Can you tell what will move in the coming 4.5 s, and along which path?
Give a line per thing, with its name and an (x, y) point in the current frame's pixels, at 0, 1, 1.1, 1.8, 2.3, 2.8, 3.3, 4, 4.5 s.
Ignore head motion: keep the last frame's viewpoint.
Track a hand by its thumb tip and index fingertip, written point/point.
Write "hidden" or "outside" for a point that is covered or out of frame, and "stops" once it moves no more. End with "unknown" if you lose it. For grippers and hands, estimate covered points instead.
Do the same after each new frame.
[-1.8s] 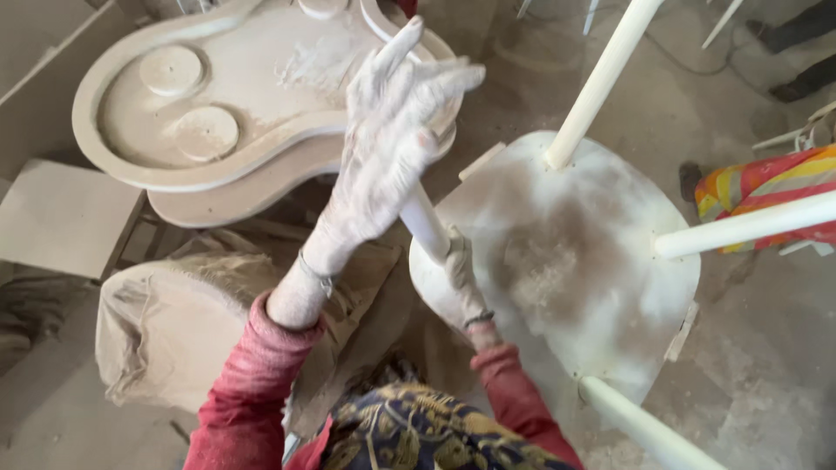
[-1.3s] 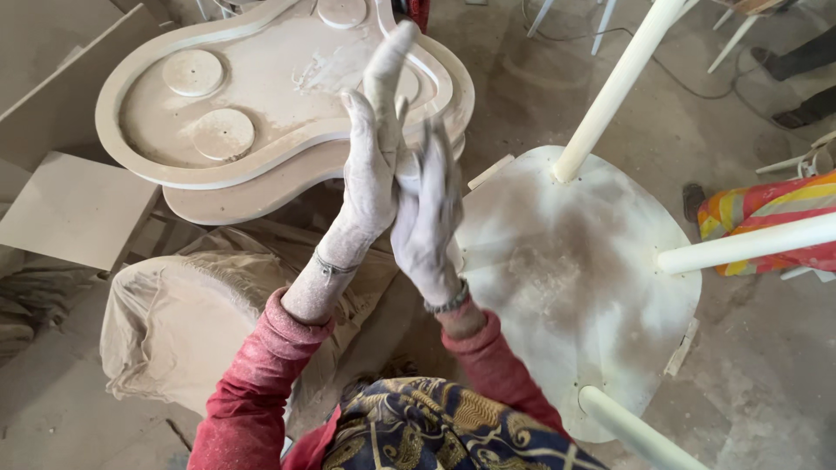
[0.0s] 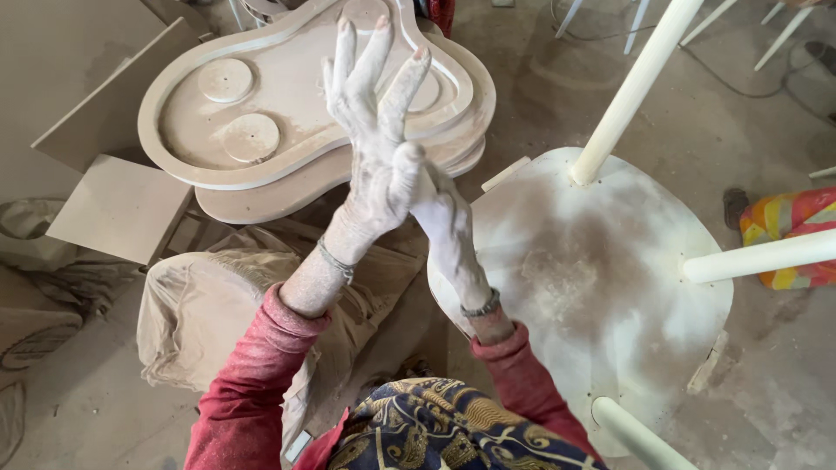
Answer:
left hand: (424, 145)/(432, 64) (468, 142)/(471, 92) (468, 142)/(469, 98) (470, 155)/(475, 152) (460, 173)/(445, 147) (485, 254)/(468, 234) (392, 171)/(422, 119) (429, 141)/(465, 127) (414, 139)/(426, 76)
right hand: (426, 219)/(432, 197) (466, 226)/(450, 224) (459, 208)/(440, 207) (455, 241)/(454, 223) (462, 244)/(475, 225) (522, 225)/(521, 208) (461, 251)/(468, 233) (464, 249)/(457, 235) (440, 214)/(439, 197)

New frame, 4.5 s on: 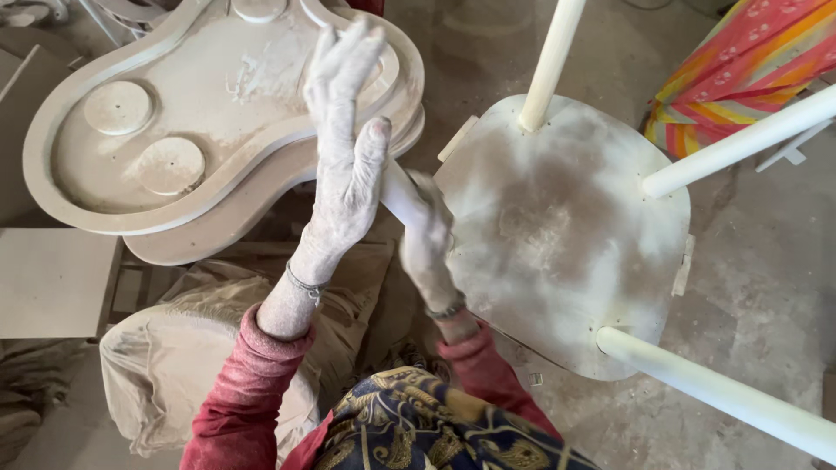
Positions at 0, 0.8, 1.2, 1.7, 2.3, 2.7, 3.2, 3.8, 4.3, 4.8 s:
small piece of sandpaper: (441, 228) (440, 230) (451, 231) (461, 232) (450, 229) (423, 130) (435, 202) (451, 231) hidden hidden
left hand: (374, 129)/(367, 52) (395, 133)/(409, 84) (394, 123)/(399, 97) (436, 170)/(414, 161) (426, 238)/(431, 197) (374, 149)/(411, 84) (372, 145)/(406, 78) (369, 143)/(365, 64) (396, 142)/(400, 75) (312, 196)/(321, 172)
right hand: (410, 199)/(403, 182) (436, 232)/(435, 206) (386, 202)/(413, 164) (468, 240)/(467, 229) (446, 234)/(462, 215) (377, 186)/(420, 156) (416, 208)/(429, 179) (423, 255)/(419, 235) (429, 186)/(411, 185) (434, 182)/(417, 208)

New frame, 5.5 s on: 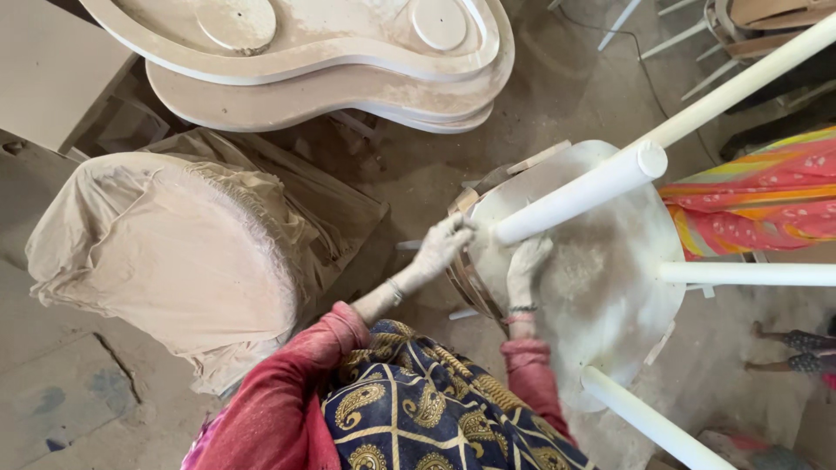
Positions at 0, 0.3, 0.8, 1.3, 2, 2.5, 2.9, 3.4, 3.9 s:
left hand: (470, 233)/(476, 229) (491, 269)/(483, 239) (482, 214)/(484, 182) (515, 192)/(528, 187) (518, 198)/(531, 197) (513, 199)/(525, 197) (534, 154)/(558, 150) (513, 201)/(524, 198) (534, 154)/(558, 126)
right hand: (537, 218)/(522, 215) (492, 258)/(484, 252) (526, 271)/(521, 262) (520, 276)/(521, 269) (512, 274)/(515, 269) (512, 274)/(515, 270) (509, 272)/(513, 269) (509, 275)/(515, 270) (502, 272)/(506, 269)

